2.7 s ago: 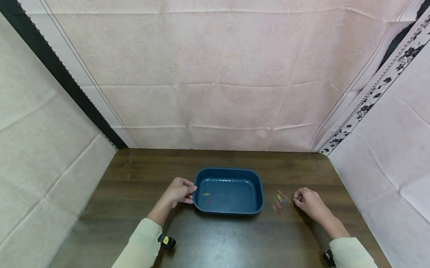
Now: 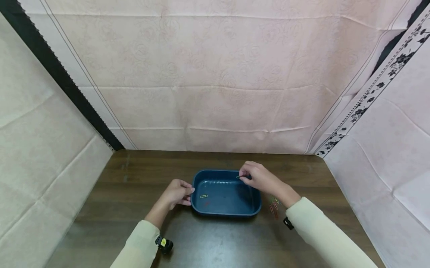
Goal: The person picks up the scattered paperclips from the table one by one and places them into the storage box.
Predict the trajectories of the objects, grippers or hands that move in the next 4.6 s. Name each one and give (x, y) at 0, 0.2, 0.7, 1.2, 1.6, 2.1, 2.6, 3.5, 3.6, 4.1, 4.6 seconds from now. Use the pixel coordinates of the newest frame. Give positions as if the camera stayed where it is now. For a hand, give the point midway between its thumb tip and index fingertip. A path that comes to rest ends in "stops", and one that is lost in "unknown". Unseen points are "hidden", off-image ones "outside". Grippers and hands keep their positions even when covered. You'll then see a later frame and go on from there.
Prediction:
green paperclip: (239, 177) (234, 177) (224, 180) (217, 182) (211, 184) (206, 188) (205, 190) hidden hidden hidden (205, 189)
right hand: (239, 178) (234, 178) (225, 180) (217, 183) (211, 184) (206, 187) (205, 190) (203, 192) (203, 192) (202, 192) (206, 186)

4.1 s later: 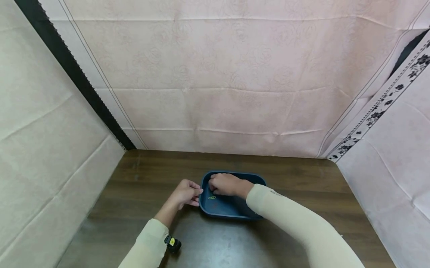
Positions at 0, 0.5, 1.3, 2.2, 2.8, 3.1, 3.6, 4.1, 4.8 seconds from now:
right hand: (211, 193) (214, 187) (234, 181) (270, 181) (284, 187) (286, 190) (285, 195) (286, 197) (286, 199)

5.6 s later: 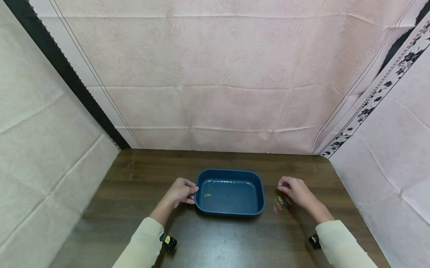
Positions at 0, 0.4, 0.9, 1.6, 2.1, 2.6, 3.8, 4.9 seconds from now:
pink paperclip: (277, 188) (272, 184) (262, 182) (244, 184) (233, 185) (224, 190) (220, 202) (222, 203)
right hand: (277, 188) (272, 184) (261, 182) (243, 183) (232, 185) (222, 190) (218, 203) (218, 201)

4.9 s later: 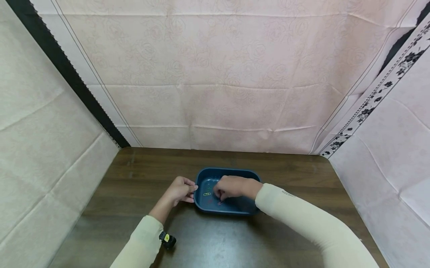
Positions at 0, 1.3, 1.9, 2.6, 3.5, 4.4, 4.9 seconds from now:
right hand: (217, 200) (233, 188) (253, 181) (274, 184) (286, 196) (286, 200) (286, 200)

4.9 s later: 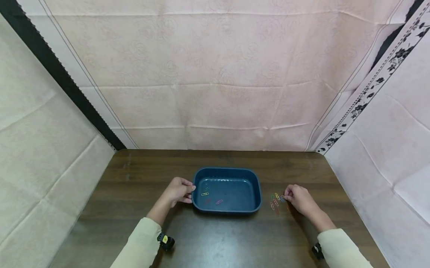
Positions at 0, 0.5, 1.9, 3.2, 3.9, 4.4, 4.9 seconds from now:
pink paperclip: (284, 197) (284, 196) (267, 181) (230, 178) (218, 185) (216, 192) (216, 193)
right hand: (284, 197) (283, 197) (266, 181) (230, 178) (218, 185) (214, 192) (212, 193)

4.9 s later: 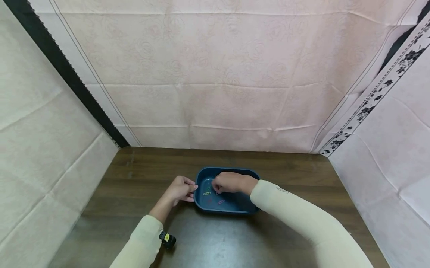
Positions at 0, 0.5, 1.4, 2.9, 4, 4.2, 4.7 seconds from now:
right hand: (214, 193) (215, 194) (215, 189) (241, 181) (277, 182) (281, 186) (282, 198)

